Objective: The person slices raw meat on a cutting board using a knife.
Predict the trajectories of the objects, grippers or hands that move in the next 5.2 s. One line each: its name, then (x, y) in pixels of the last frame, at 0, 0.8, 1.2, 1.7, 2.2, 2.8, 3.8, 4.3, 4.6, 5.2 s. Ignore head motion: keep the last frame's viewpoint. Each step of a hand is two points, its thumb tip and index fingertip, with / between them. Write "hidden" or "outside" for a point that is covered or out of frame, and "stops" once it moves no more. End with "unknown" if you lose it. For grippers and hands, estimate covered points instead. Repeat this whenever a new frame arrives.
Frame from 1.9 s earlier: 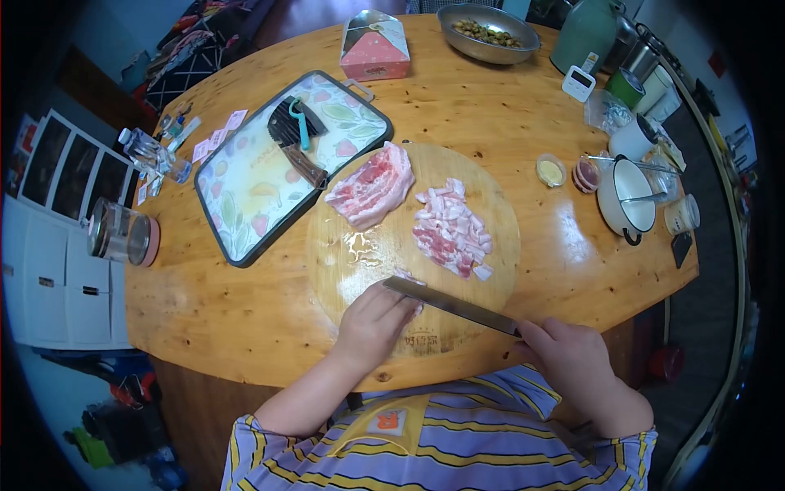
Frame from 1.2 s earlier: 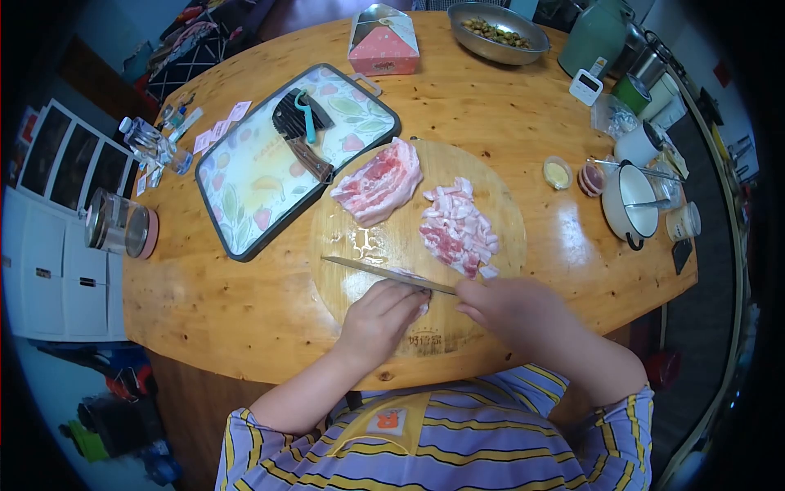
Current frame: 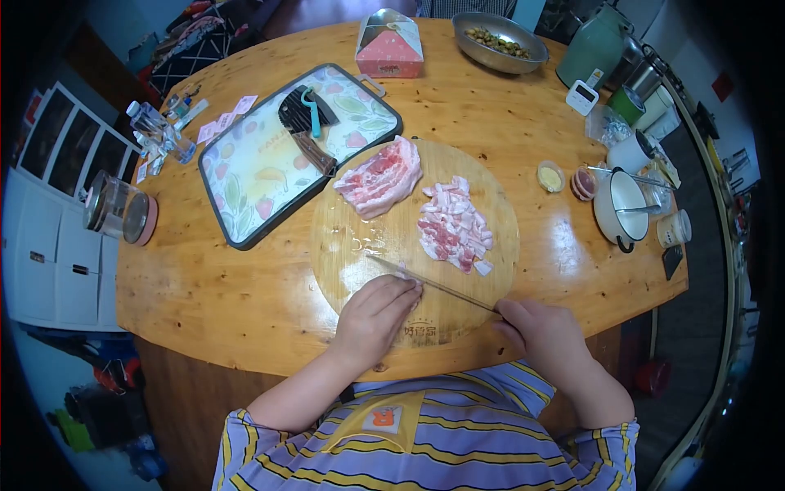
black cleaver knife: (442, 287) (418, 282) (402, 281) (462, 229) (445, 237) (450, 292) (436, 270) (439, 277) (440, 278) (451, 247)
small piece of raw pork belly: (408, 285) (408, 286) (411, 288) (406, 300) (418, 287) (417, 284) (415, 285) (401, 305) (401, 305) (400, 298)
left hand: (412, 305)/(418, 293) (412, 303)/(417, 291) (410, 306)/(416, 295) (414, 307)/(409, 287) (421, 303)/(413, 290) (422, 301)/(426, 290) (417, 300)/(422, 292) (422, 270)/(418, 257) (434, 259)/(428, 247) (406, 299)/(389, 286)
right hand: (497, 329)/(504, 314) (484, 311)/(494, 301) (462, 312)/(470, 303) (506, 267)/(508, 275) (490, 285)/(496, 277) (503, 337)/(518, 327) (486, 294)/(501, 286) (498, 297)/(502, 286) (504, 296)/(496, 287) (498, 295)/(512, 282)

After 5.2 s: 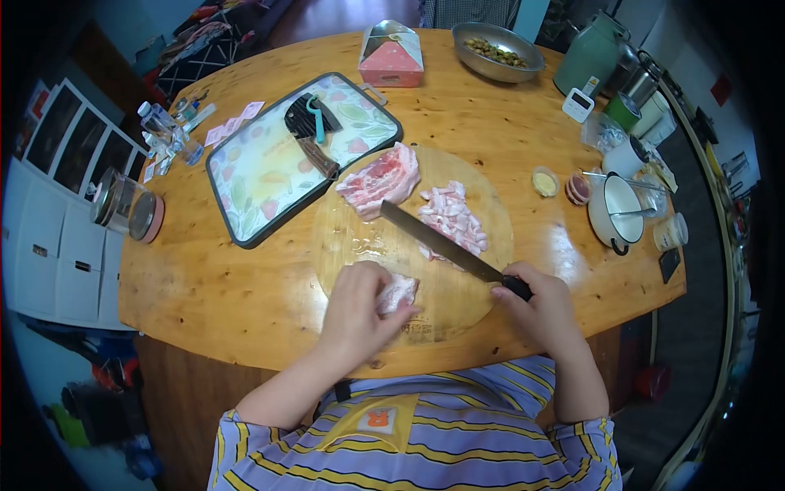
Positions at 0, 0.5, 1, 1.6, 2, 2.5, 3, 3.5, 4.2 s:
black cleaver knife: (446, 247) (449, 261) (446, 280) (400, 260) (415, 272) (474, 239) (434, 282) (389, 263) (451, 250)
small piece of raw pork belly: (396, 293) (411, 277) (412, 273) (414, 271) (414, 278) stops
left hand: (402, 296)/(386, 282) (419, 290)/(409, 271) (415, 289)/(419, 279) (416, 286)/(417, 278) (413, 289)/(414, 283) (414, 290)/(417, 280) (409, 293)/(414, 283) stops
right hand: (492, 293)/(505, 280) (493, 306)/(504, 290) (502, 316)/(512, 301) (452, 295)/(463, 285) (466, 312)/(477, 303) (512, 287)/(515, 286) (488, 320)/(501, 309) (442, 295)/(456, 284) (496, 279)/(505, 288)

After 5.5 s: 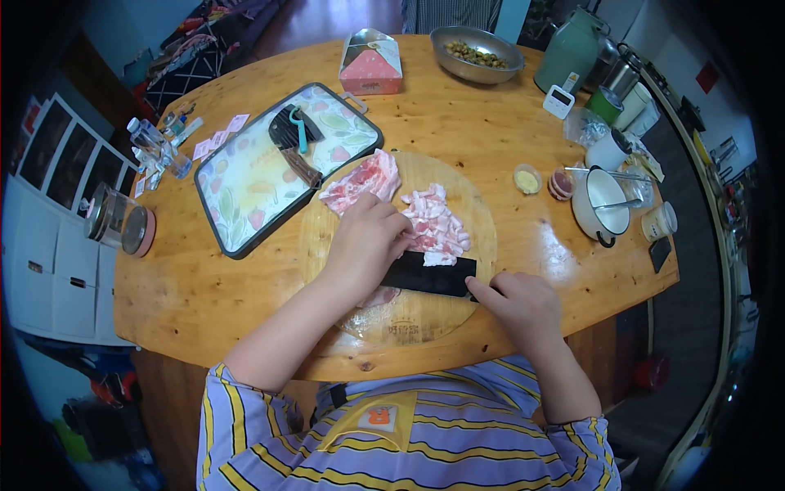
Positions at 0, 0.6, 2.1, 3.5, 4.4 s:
black cleaver knife: (427, 274) (428, 269) (417, 263) (383, 279) (456, 272)
left hand: (411, 244)/(405, 233) (420, 241)/(418, 231) (378, 288)/(370, 283) (388, 301)/(392, 289) (387, 304)/(380, 290)
right hand: (492, 301)/(472, 284) (487, 294)/(468, 279) (473, 303)/(472, 281) (448, 298)/(455, 291) (501, 305)/(504, 301)

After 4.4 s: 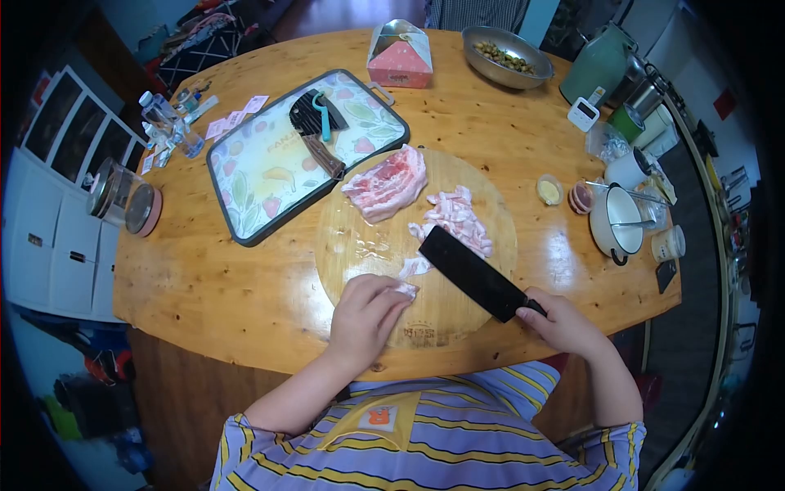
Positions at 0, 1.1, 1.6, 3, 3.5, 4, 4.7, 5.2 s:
black cleaver knife: (476, 277) (446, 290) (463, 270) (455, 284) (449, 263) (406, 278) (445, 290) (390, 270)
left hand: (406, 306)/(402, 292) (401, 307)/(390, 297) (417, 295)/(410, 280) (415, 295)/(418, 287) stops
right hand: (518, 315)/(520, 311) (494, 323)/(501, 315) (507, 318)/(518, 311) (504, 314)/(513, 305) (498, 303)/(511, 295) (457, 312)/(473, 303) (501, 322)/(510, 313) (447, 296)/(459, 288)

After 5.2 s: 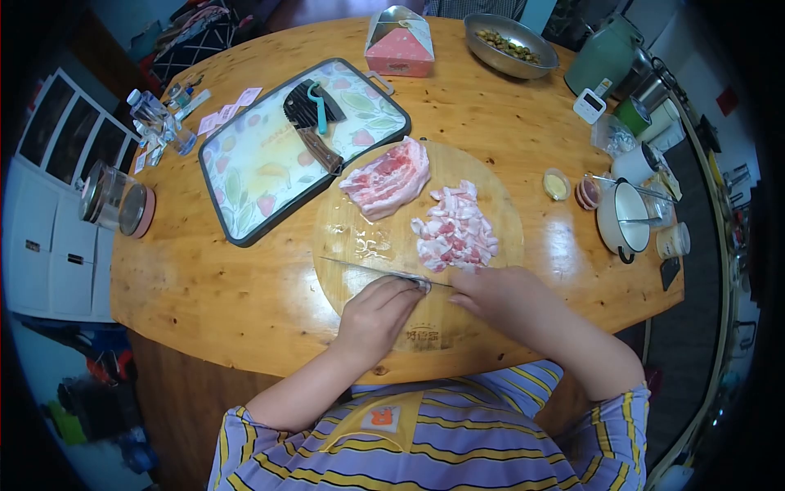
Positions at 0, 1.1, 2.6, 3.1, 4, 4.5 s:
black cleaver knife: (392, 273) (482, 225) (364, 280) (448, 295) (499, 217) (450, 274)
left hand: (415, 300)/(421, 291) (415, 307)/(420, 295) (399, 312)/(407, 297) (408, 309)/(411, 301) (411, 306)/(407, 290) (422, 295)/(421, 283)
right hand: (453, 299)/(465, 290) (523, 270)/(523, 281) (427, 301)/(438, 290) (504, 320)/(514, 310) (535, 282)/(532, 279) (496, 319)/(507, 310)

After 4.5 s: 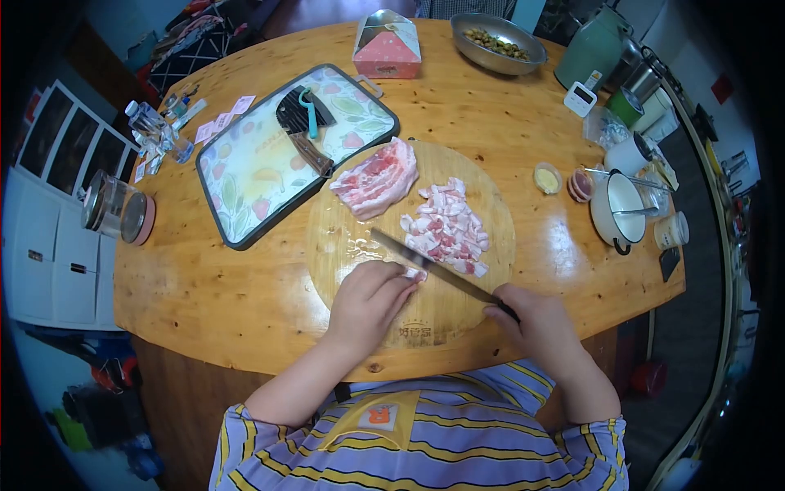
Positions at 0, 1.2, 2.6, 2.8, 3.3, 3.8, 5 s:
black cleaver knife: (439, 270) (390, 265) (443, 282) (428, 278) (375, 269) (456, 258) (423, 269)
small piece of raw pork belly: (413, 276) (406, 276) (401, 277) (401, 277) (402, 280) (399, 278) (385, 294)
left hand: (412, 291)/(409, 279) (403, 289)/(407, 281) (400, 293)/(403, 282) (400, 293)/(405, 283) (397, 295)/(402, 286) (399, 292)/(404, 285) (417, 218)/(393, 207)
right hand: (487, 313)/(498, 305) (444, 299)/(456, 288) (503, 312)/(521, 304) (489, 308)/(505, 298) (427, 297)/(441, 288) (499, 293)/(513, 288) (484, 295)/(485, 282)

